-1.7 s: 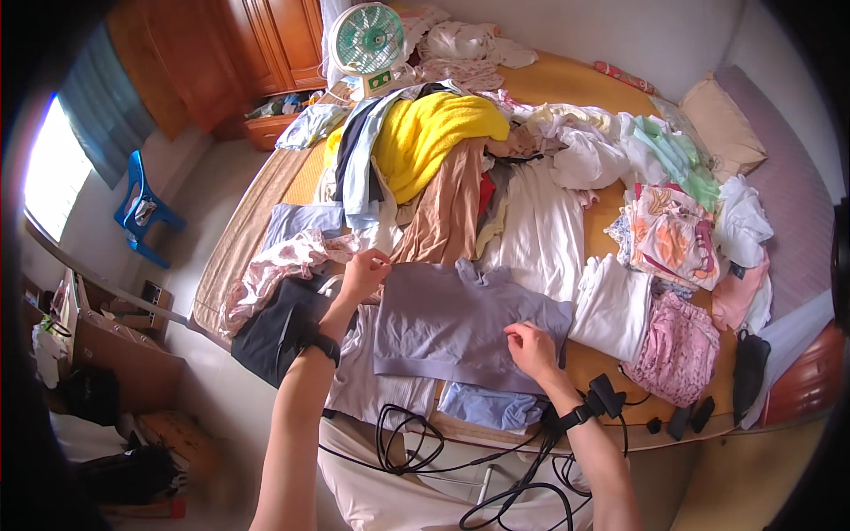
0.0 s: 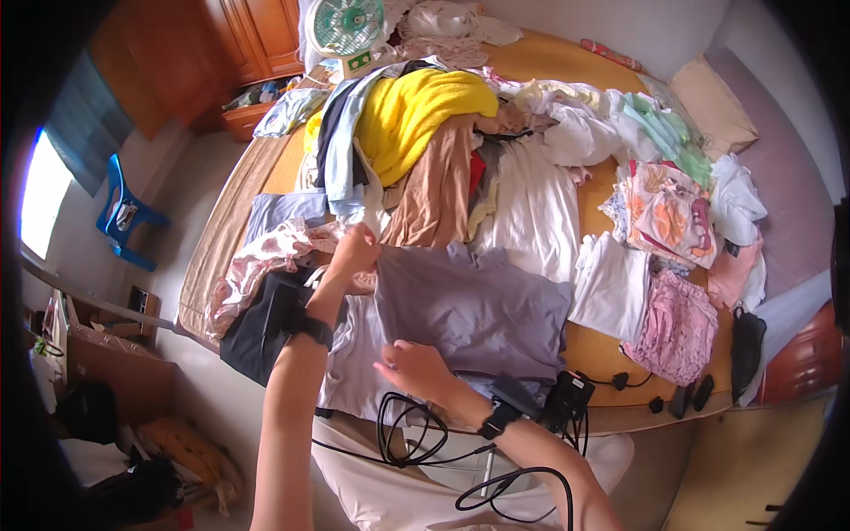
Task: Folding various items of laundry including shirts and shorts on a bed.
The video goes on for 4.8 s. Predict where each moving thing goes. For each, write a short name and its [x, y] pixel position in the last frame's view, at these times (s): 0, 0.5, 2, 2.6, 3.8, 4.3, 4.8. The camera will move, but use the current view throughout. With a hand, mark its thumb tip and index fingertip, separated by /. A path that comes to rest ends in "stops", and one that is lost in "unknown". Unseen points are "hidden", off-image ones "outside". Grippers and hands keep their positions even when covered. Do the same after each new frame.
gray-purple crop top: [471, 312] [523, 315] [527, 308] [531, 305] [529, 291] [557, 289] [507, 311]
left hand: [375, 246]/[374, 243] [543, 254]/[545, 250] [492, 339]/[495, 323] [496, 297]/[483, 282] [500, 269]/[490, 257] [505, 286]/[518, 255] [476, 301]/[462, 285]
right hand: [382, 367]/[392, 361] [541, 366]/[551, 368] [536, 358]/[543, 343] [560, 308]/[562, 297] [555, 307]/[554, 312] [592, 315]/[591, 294] [533, 318]/[541, 293]

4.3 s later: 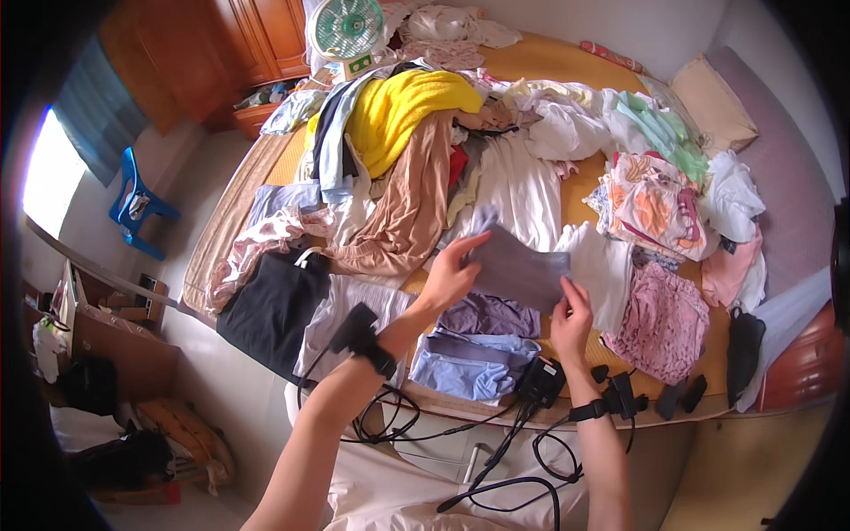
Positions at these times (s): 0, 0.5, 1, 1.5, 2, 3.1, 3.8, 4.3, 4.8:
gray-purple crop top: [518, 269] [449, 290] [447, 495] stops
white crop top: [351, 215] [351, 215] [348, 201] [363, 179] [396, 294] [448, 283] [467, 342] [467, 318] [470, 320]
left hand: [472, 269]/[485, 239] [447, 285]/[435, 270] [353, 233]/[346, 223] [352, 154]/[357, 158] [325, 248]/[319, 248] [367, 232]/[392, 235] [423, 316]/[448, 296] [384, 296]/[395, 282] [414, 234]/[393, 234]
right hand: [563, 302]/[561, 280] [502, 302]/[510, 278] [465, 301]/[482, 266] [468, 286]/[490, 247] [464, 327]/[463, 308] [540, 261]/[533, 260] [545, 288]/[516, 273] [546, 301]/[571, 301] [587, 239]/[609, 260]

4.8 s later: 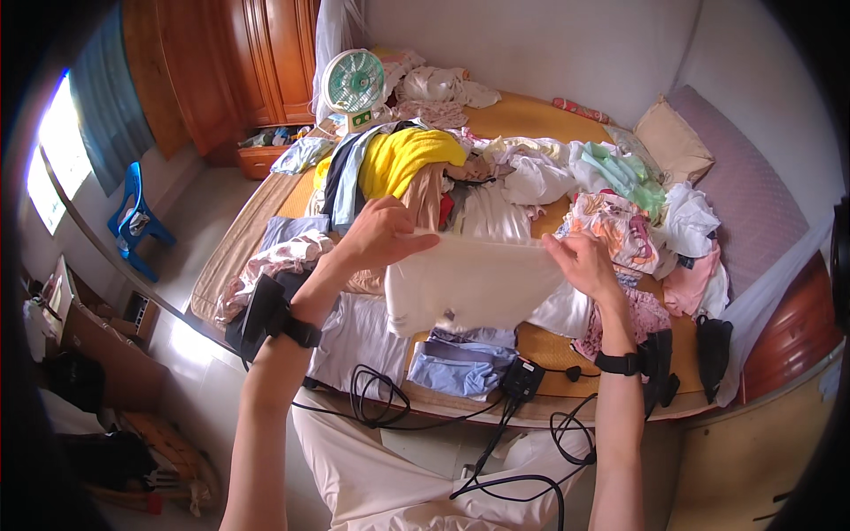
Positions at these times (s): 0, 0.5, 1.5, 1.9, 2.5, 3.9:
white crop top: [470, 281] [480, 274] [480, 247] [489, 280] [473, 244] [438, 328]
left hand: [427, 241]/[410, 242] [422, 249]/[414, 243] [394, 215]/[410, 207] [400, 239]/[399, 238] [386, 225]/[389, 213] [387, 348]/[372, 339]
right hand: [545, 241]/[565, 260] [520, 281]/[543, 285] [586, 248]/[574, 239] [568, 269]/[565, 246] [563, 254]/[565, 247] [440, 282]/[438, 273]

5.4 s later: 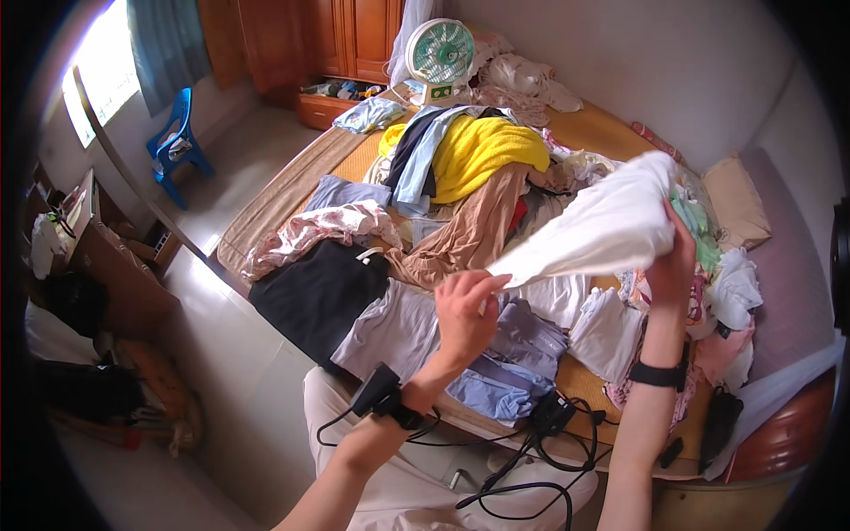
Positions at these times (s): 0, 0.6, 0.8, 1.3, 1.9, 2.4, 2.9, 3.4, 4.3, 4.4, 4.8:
white crop top: [600, 226] [514, 349] [509, 345] [487, 341] [487, 339] [489, 337] [506, 329] [494, 316] [498, 386] [497, 386] [473, 393]
left hand: [492, 300]/[504, 281] [461, 397]/[469, 384] [489, 389]/[489, 372] [455, 369]/[450, 348] [454, 396]/[459, 374] [471, 400]/[479, 374] [465, 346]/[465, 328] [455, 316]/[437, 319] [459, 372]/[440, 357] [460, 371]/[439, 360] [472, 362]/[450, 361]
right hand: [664, 214]/[650, 197] [583, 357]/[579, 345] [566, 339]/[568, 324] [491, 375]/[490, 361] [488, 395]/[483, 375] [496, 391]/[493, 378] [524, 364]/[522, 364] [520, 318]/[533, 326] [530, 393]/[544, 393] [530, 393]/[545, 391] [489, 390]/[502, 362]

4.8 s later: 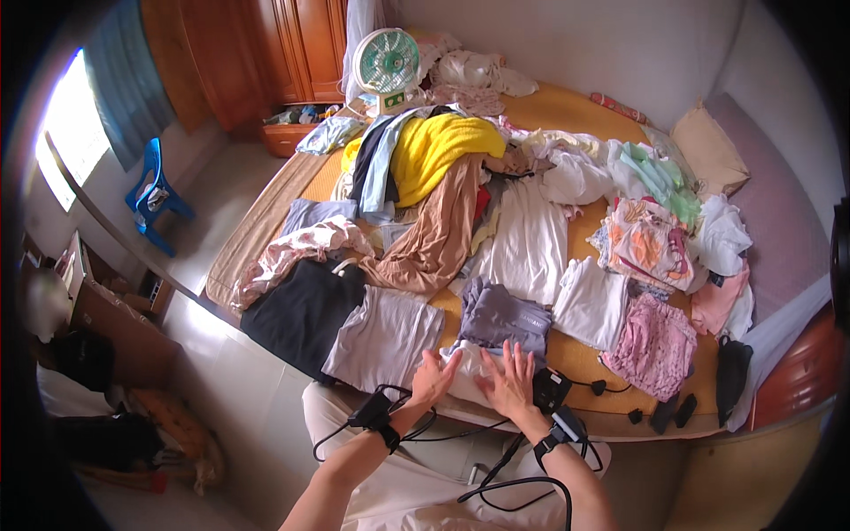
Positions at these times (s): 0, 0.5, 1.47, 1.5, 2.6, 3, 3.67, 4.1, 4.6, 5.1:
pink floral satin shorts: [295, 250] [295, 250] [295, 250] [295, 250] [295, 250] [293, 261] [439, 285] [446, 289] [463, 278] [493, 245]
left hand: [457, 355]/[437, 359] [442, 365]/[426, 364] [454, 364]/[453, 343] [454, 364]/[453, 343] [414, 292]/[413, 285] [289, 277]/[284, 277] [481, 364]/[489, 359] [398, 274]/[392, 256] [395, 234]/[385, 233] [414, 197]/[420, 167]

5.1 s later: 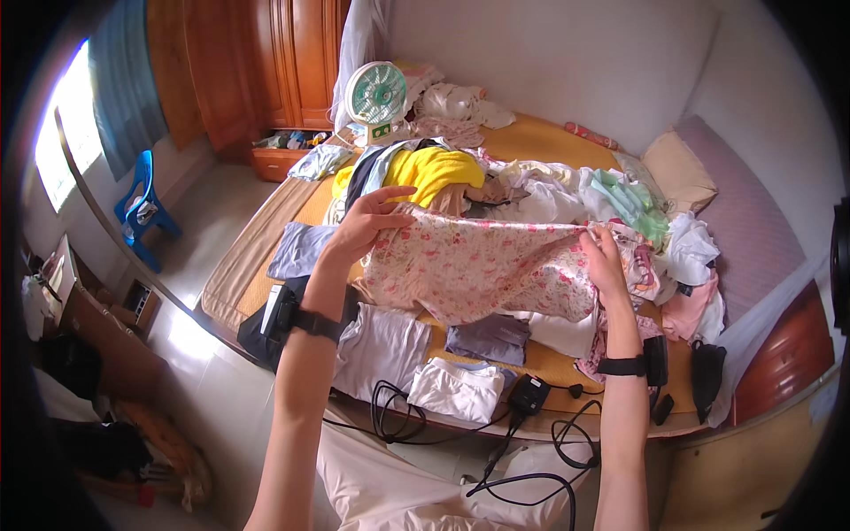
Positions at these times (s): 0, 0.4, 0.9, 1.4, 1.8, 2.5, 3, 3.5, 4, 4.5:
pink floral satin shorts: [478, 265] [487, 252] [474, 276] [471, 302] stops
left hand: [413, 222]/[417, 196] [416, 180]/[415, 172] [390, 303]/[400, 298] [392, 343]/[399, 340] [388, 336]/[373, 336] [397, 341]/[392, 341] [397, 349]/[383, 345] [389, 328]/[375, 317] [454, 389]/[449, 371] [456, 354]/[454, 351]
right hand: [584, 235]/[585, 235] [586, 219]/[583, 201] [551, 329]/[546, 326] [536, 365]/[528, 359] [515, 356]/[510, 350] [526, 358]/[535, 363] [529, 375]/[540, 371] [526, 338]/[529, 337] [511, 298]/[511, 300] [511, 289]/[512, 290]

